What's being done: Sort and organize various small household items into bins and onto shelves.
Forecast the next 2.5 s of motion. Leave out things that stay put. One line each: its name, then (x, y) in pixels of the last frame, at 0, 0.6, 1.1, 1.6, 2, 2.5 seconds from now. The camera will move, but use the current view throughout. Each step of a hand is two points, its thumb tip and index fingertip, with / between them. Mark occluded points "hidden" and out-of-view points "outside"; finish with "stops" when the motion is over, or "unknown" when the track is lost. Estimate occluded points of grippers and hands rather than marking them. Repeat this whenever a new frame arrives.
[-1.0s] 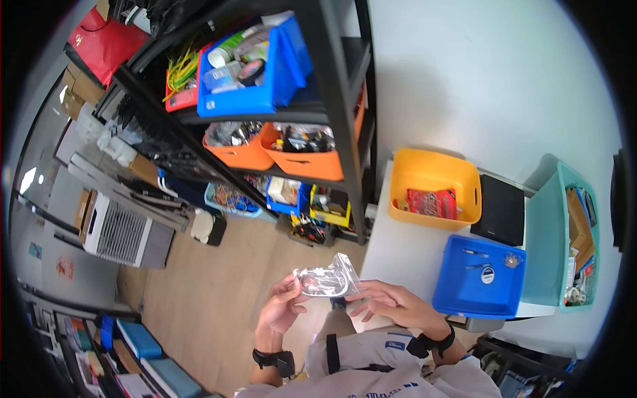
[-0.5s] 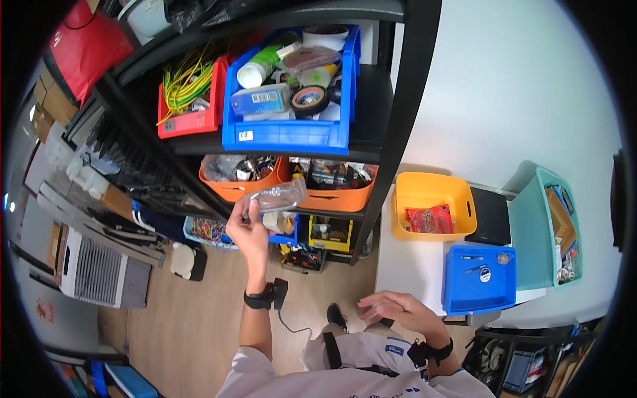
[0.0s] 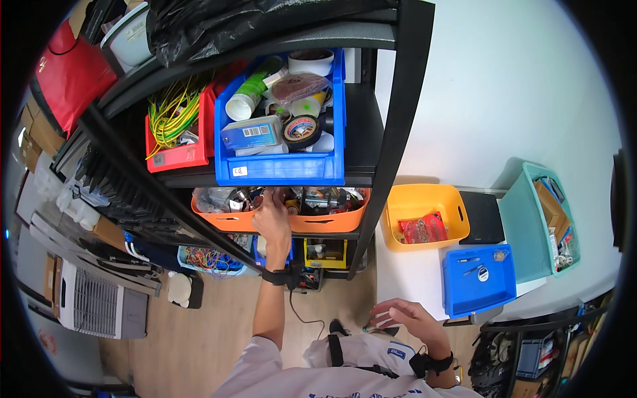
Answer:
left hand: (276, 188)/(270, 184) (291, 200)/(289, 190) (298, 256)/(289, 237) (356, 308)/(352, 288) (425, 312)/(428, 295) (448, 310)/(448, 298)
right hand: (390, 307)/(376, 307) (393, 301)/(377, 306) (414, 300)/(398, 304) (414, 319)/(408, 315) (475, 328)/(468, 322) (510, 342)/(505, 338)

